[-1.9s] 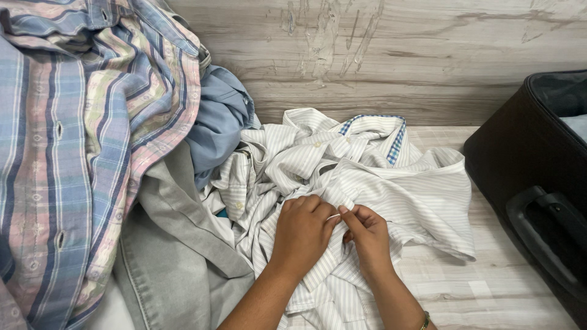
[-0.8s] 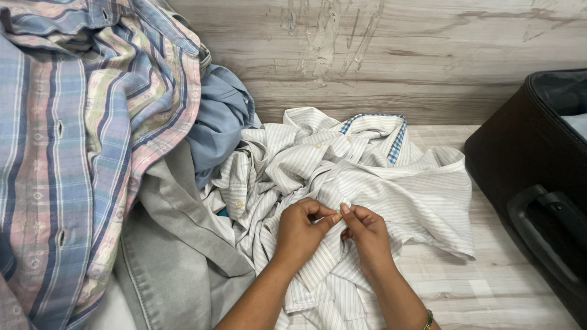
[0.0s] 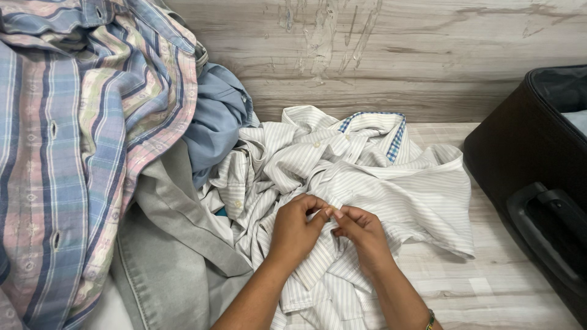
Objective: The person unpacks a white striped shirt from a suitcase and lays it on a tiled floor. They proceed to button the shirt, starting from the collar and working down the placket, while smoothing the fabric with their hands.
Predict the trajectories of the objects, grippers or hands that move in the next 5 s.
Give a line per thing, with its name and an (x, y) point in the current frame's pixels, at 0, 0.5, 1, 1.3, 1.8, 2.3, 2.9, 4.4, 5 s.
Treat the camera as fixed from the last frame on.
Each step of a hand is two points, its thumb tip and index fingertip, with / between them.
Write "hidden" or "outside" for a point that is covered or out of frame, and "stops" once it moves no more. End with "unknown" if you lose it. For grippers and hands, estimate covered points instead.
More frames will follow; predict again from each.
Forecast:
white striped shirt: (342, 201) (342, 201) (343, 201) (344, 200) (343, 201) (343, 200) (343, 200) (347, 204) (369, 213)
left hand: (331, 212)/(328, 211) (332, 211)/(326, 211) (326, 211)/(326, 207) (327, 206)/(321, 207) (330, 208)/(323, 213) (330, 211)/(327, 212) (330, 208)/(328, 213) (321, 198)/(304, 174) (407, 206)/(392, 201)
right hand: (337, 213)/(330, 215) (338, 215)/(332, 213) (331, 216)/(330, 214) (332, 214)/(329, 210) (330, 218)/(330, 209) (331, 221)/(330, 214) (328, 219)/(328, 212) (414, 197)/(407, 193) (362, 218)/(373, 188)

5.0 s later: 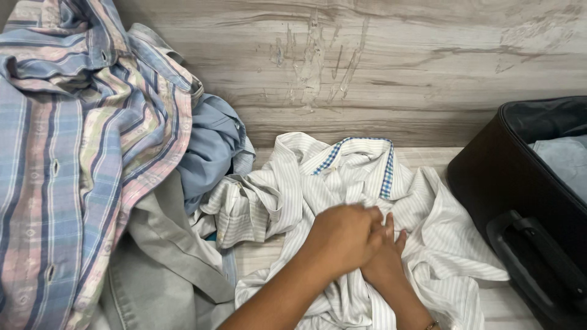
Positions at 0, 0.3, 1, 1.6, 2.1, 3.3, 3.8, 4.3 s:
white striped shirt: (353, 237) (353, 229) (354, 225) (362, 271) (348, 280) (342, 169) (364, 226) (395, 207)
left hand: (385, 233)/(372, 227) (329, 186)/(317, 184) (339, 187)/(328, 169) (330, 272)/(393, 244) (260, 231)/(280, 223) unknown
right hand: (348, 241)/(358, 211) (364, 220)/(366, 203) (372, 207)/(382, 214) (387, 230)/(393, 200) (360, 242)/(384, 209) (524, 100)/(517, 86) (347, 193)/(375, 115) (499, 106)/(462, 89)

